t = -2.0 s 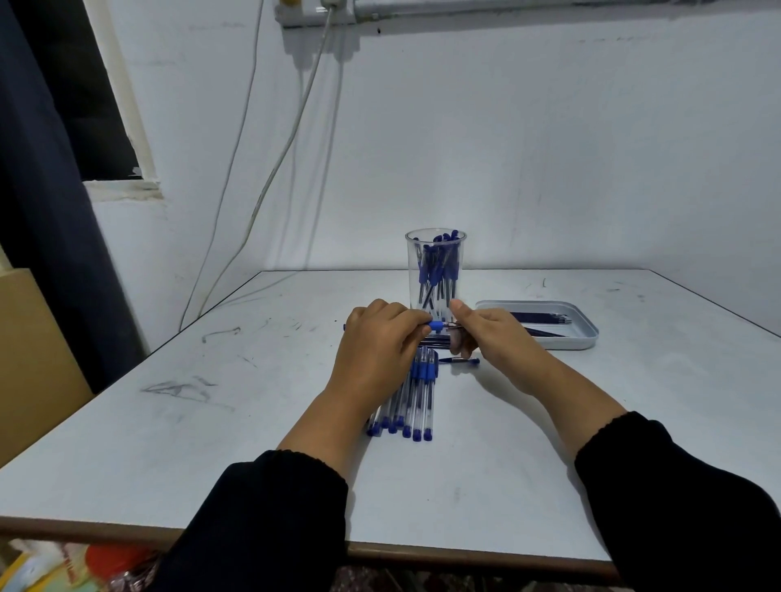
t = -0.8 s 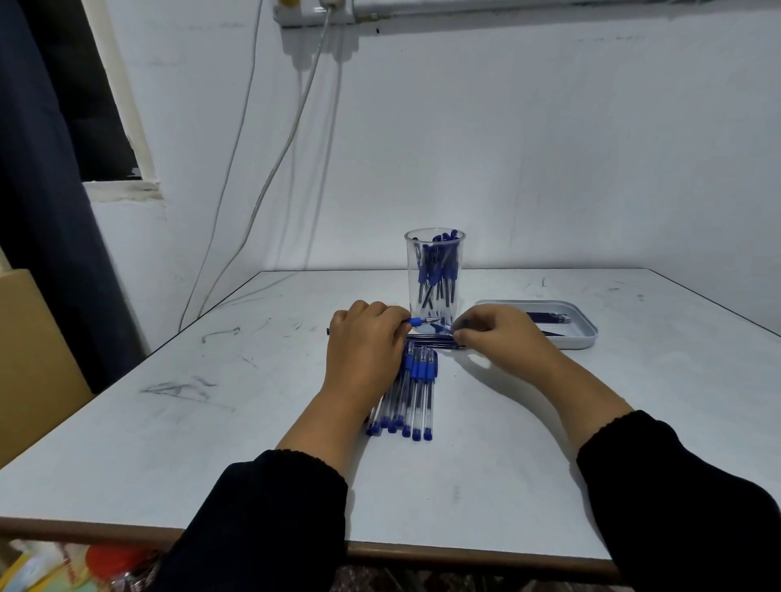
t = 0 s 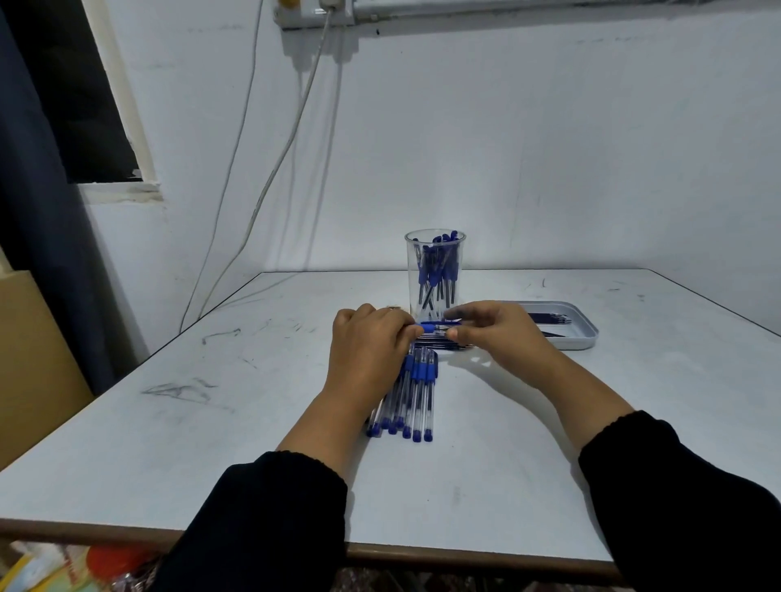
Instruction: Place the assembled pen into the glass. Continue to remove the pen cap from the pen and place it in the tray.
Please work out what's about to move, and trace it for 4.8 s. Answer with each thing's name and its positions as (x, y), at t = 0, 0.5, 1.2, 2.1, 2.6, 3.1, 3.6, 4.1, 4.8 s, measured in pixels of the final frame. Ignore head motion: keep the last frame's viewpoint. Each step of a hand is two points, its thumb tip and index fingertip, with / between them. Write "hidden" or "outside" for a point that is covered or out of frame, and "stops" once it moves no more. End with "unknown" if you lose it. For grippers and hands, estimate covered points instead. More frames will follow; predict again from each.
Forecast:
clear pen with blue grip: (397, 328) (399, 330) (442, 292) hidden hidden hidden hidden hidden hidden
clear pen cap with blue clip: (448, 325) (448, 326) (487, 272) hidden hidden hidden hidden hidden hidden
clear pen with blue grip: hidden hidden hidden hidden (351, 386) (352, 380) (344, 363) (396, 347) (387, 348)
clear pen cap with blue clip: hidden hidden hidden hidden (358, 362) (360, 347) (356, 336) (441, 342) (447, 347)
left hand: (416, 316)/(413, 316) (415, 311)/(409, 329) (400, 304)/(397, 307) (444, 264)/(415, 245) (395, 312)/(389, 299) (360, 337)/(347, 346) (347, 342)/(341, 357) (429, 347)/(429, 336) (441, 346)/(439, 336)
right hand: (446, 332)/(442, 317) (445, 336)/(441, 319) (492, 277)/(499, 260) (424, 224)/(428, 245) (442, 269)/(438, 251) (452, 377)/(446, 349) (452, 380)/(445, 361) (452, 342)/(439, 333) (452, 349)/(443, 346)

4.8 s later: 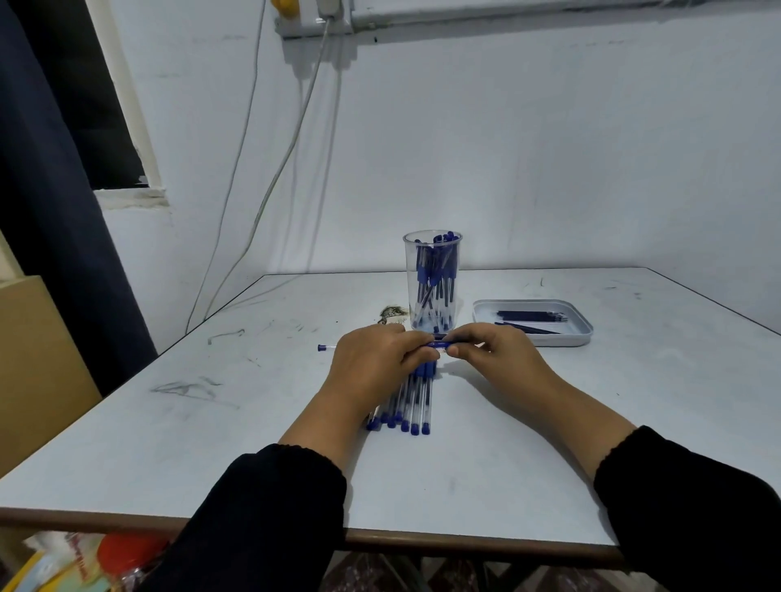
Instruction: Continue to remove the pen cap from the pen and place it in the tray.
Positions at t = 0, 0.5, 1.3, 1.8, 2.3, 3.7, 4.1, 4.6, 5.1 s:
clear pen with blue grip: (386, 345) (370, 341) (394, 339) (393, 341) (392, 340) (380, 340) (382, 341) (369, 333) (347, 331)
clear pen cap with blue clip: (444, 344) (455, 357) stops
small metal pen tip: hidden hidden (443, 338) (442, 339) (441, 340) (454, 361) stops
thin blue ink refill: hidden hidden hidden hidden hidden hidden (434, 337) (437, 330) (460, 329)
left hand: (438, 342)/(436, 333) (403, 332)/(414, 317) (419, 335)/(425, 326) (419, 338)/(426, 330) (419, 339)/(425, 331) (407, 337)/(414, 329) (411, 337)/(418, 329) (397, 335)/(405, 328) (368, 329)/(380, 319)
right hand: (448, 346)/(440, 343) (471, 352)/(466, 354) (438, 348)/(436, 327) (435, 354)/(433, 325) (437, 344)/(433, 338) (457, 360)/(449, 358) (456, 338)/(444, 334) (476, 325)/(467, 330) (487, 321)/(480, 324)

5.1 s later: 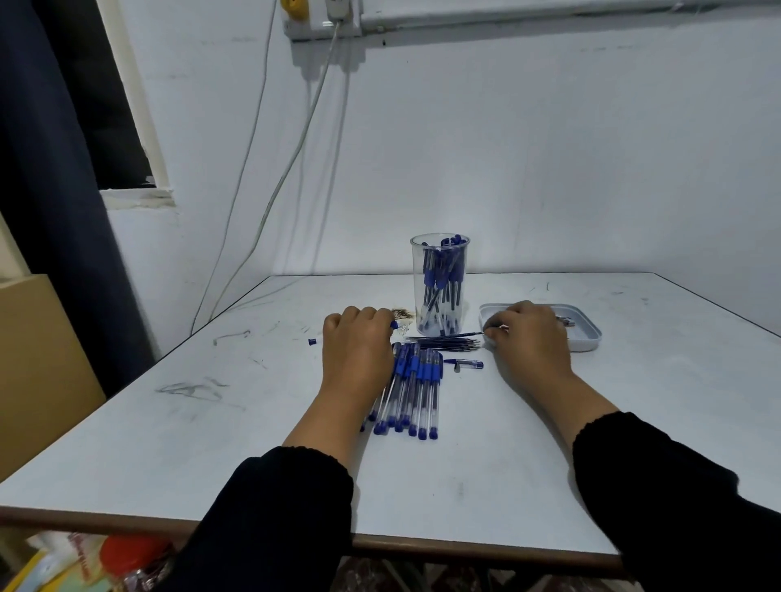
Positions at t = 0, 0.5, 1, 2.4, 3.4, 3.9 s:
clear pen with blue grip: (354, 333) (356, 335) (359, 336) (361, 337) (383, 335) (384, 335)
thin blue ink refill: (467, 333) (447, 342) (445, 342) hidden hidden hidden
thin blue ink refill: hidden hidden hidden (525, 328) (520, 309) (490, 321)
left hand: (375, 331)/(387, 322) (377, 333)/(389, 324) (383, 332)/(392, 325) (385, 336)/(393, 329) (399, 334)/(411, 315) (400, 334)/(410, 324)
right hand: (495, 325)/(488, 328) (476, 336)/(472, 335) (477, 333)/(473, 333) (538, 334)/(529, 342) (522, 314)/(512, 309) (486, 323)/(476, 318)

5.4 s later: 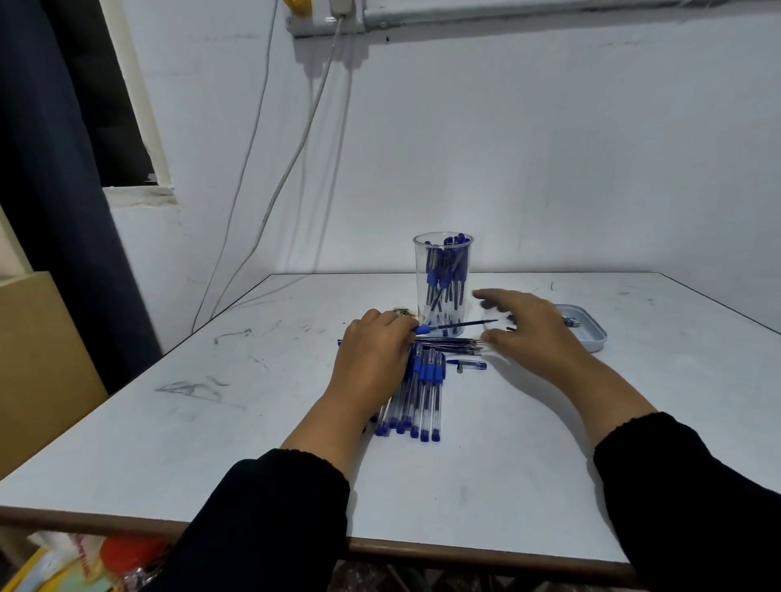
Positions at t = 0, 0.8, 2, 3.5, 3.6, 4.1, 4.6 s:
clear pen with blue grip: (384, 336) (398, 340) (397, 337) (405, 336) (405, 336) (390, 335) (392, 336)
clear pen cap with blue clip: (469, 364) (469, 364) (469, 364) (469, 364) (469, 364) (465, 361) (455, 335)
small metal pen tip: (460, 369) (460, 369) (450, 332) (456, 332) (456, 332) (437, 329) hidden
left hand: (404, 331)/(412, 321) (419, 335)/(427, 325) (415, 334)/(424, 325) (421, 337)/(429, 326) (421, 337)/(428, 325) (406, 333)/(413, 325) (411, 333)/(417, 324)
right hand: (480, 334)/(471, 292) (457, 328)/(455, 338) (456, 333)/(452, 332) (453, 322)/(450, 348) (453, 320)/(449, 348) (468, 363)/(461, 359) (461, 336)/(455, 330)

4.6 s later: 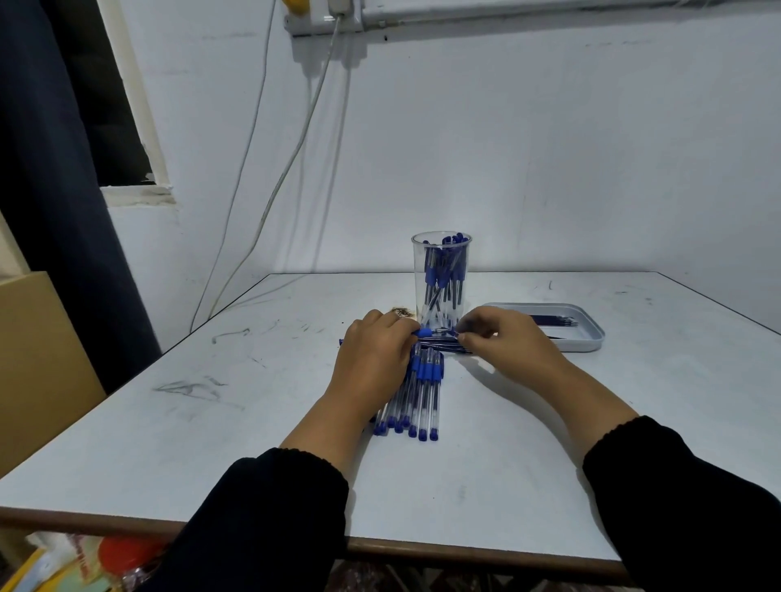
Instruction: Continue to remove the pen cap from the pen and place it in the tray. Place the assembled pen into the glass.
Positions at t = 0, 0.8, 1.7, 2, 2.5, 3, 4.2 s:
clear pen with blue grip: (390, 336) (405, 337) (487, 191) (438, 251) hidden hidden hidden
clear pen cap with blue clip: (453, 334) (452, 334) (522, 171) (445, 214) hidden hidden hidden
clear pen with blue grip: (436, 397) (436, 397) (436, 397) (436, 397) (436, 397) (436, 397) (460, 408)
clear pen cap with blue clip: (438, 364) (438, 364) (438, 364) (438, 364) (438, 364) (438, 364) (471, 371)
left hand: (409, 333)/(415, 323) (419, 322)/(418, 327) (419, 268)/(404, 255) (455, 260)/(410, 231) (448, 263)/(403, 238) (411, 334)/(413, 321) (424, 344)/(423, 332)
right hand: (459, 335)/(453, 330) (450, 345)/(449, 332) (525, 175)/(535, 160) (448, 207)/(446, 201) (438, 225)/(438, 219) (434, 356)/(430, 340) (475, 373)/(464, 376)

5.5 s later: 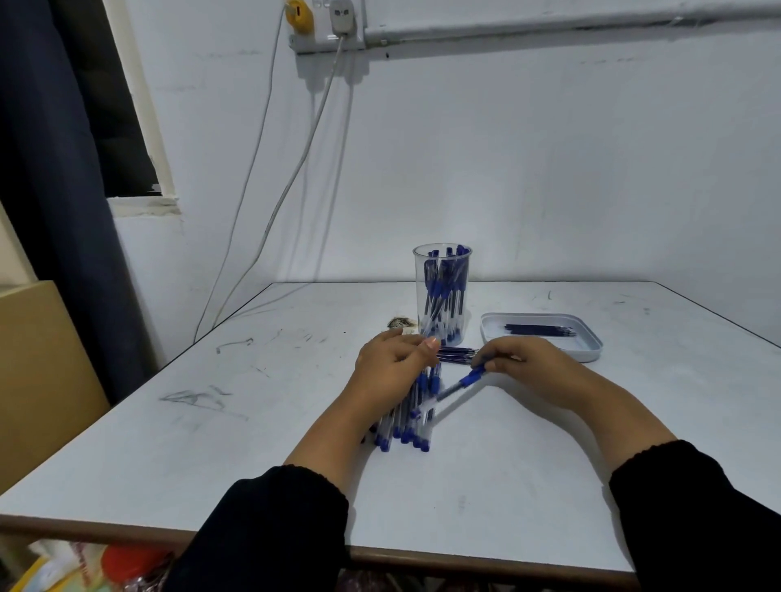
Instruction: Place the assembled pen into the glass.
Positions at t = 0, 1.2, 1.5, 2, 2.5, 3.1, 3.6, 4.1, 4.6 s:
clear pen with blue grip: (451, 389) (409, 358) (405, 358) (384, 354) (403, 353) (402, 354) (401, 354) (389, 351) (388, 351)
clear pen cap with blue clip: (480, 371) (466, 355) (465, 355) (463, 372) stops
small metal pen tip: hidden hidden hidden hidden (452, 354) (452, 352) (456, 351) (471, 349) (469, 378)
left hand: (433, 335)/(443, 359) (450, 360)/(441, 366) (452, 361)/(448, 363) (412, 341)/(419, 332) (432, 354)/(430, 349) (429, 350)/(428, 349) (430, 351)/(429, 349) (421, 347)/(419, 343) (421, 349)/(420, 344)
right hand: (485, 363)/(471, 366) (454, 362)/(447, 356) (458, 360)/(450, 355) (469, 366)/(468, 368) (450, 352)/(447, 356) (449, 355)/(446, 341) (455, 344)/(448, 350) (473, 353)/(466, 344) (472, 382)/(461, 378)

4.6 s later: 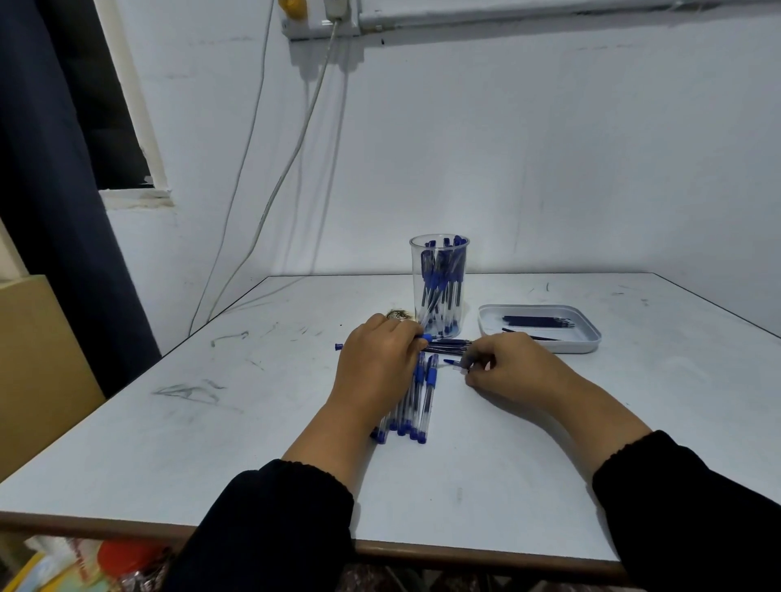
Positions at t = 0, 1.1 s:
clear pen with blue grip: (384, 343) (352, 331)
left hand: (418, 340)/(416, 336) (379, 329)/(383, 325)
right hand: (469, 374)/(458, 370) (517, 327)/(510, 328)

